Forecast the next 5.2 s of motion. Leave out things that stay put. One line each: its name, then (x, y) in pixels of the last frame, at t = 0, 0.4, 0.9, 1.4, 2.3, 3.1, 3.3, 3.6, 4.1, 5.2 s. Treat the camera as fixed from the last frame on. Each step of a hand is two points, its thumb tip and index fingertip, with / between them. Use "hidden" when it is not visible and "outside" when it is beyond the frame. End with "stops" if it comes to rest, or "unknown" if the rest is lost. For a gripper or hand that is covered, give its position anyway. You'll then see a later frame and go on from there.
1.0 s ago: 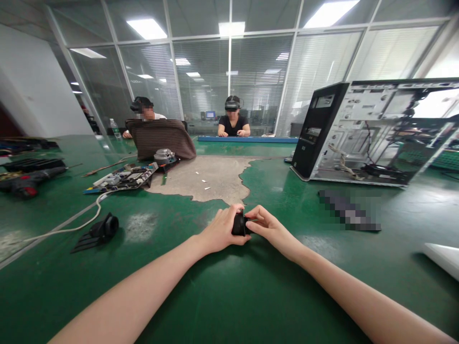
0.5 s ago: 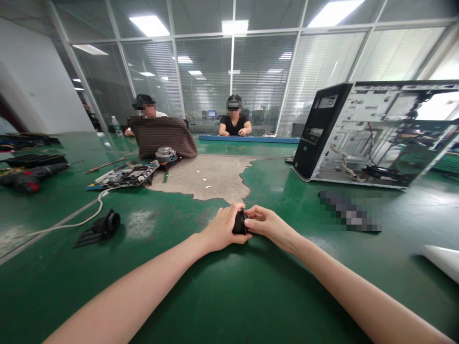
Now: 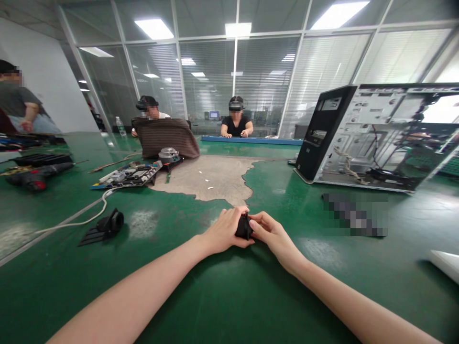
right hand: (250, 222)/(249, 223) (250, 228)/(250, 222) (250, 222)/(248, 220) (250, 222)/(249, 220) (251, 227)/(252, 221) (249, 225)/(249, 221) (250, 235)/(252, 221) (250, 224)/(249, 219) stops

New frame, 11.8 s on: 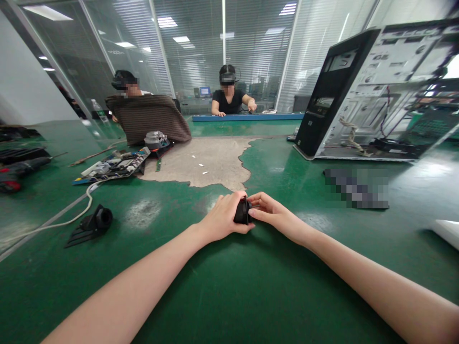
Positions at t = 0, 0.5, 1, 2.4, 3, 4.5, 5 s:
right hand: (250, 213)/(250, 204) (250, 214)/(251, 204) (250, 211)/(249, 204) (251, 211)/(253, 207) (251, 209)/(251, 205) (252, 221)/(254, 208) (251, 222)/(253, 208)

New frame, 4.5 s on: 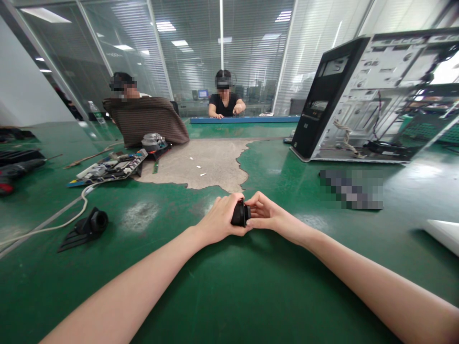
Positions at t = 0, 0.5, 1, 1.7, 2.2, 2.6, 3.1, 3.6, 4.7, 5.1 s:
right hand: (249, 222)/(251, 209) (247, 223)/(250, 209) (248, 221)/(249, 209) (247, 219)/(250, 209) (249, 211)/(248, 205) (244, 218)/(245, 211) (247, 208)/(243, 206) (247, 209)/(246, 207) (247, 209)/(246, 209) (247, 213)/(245, 208)

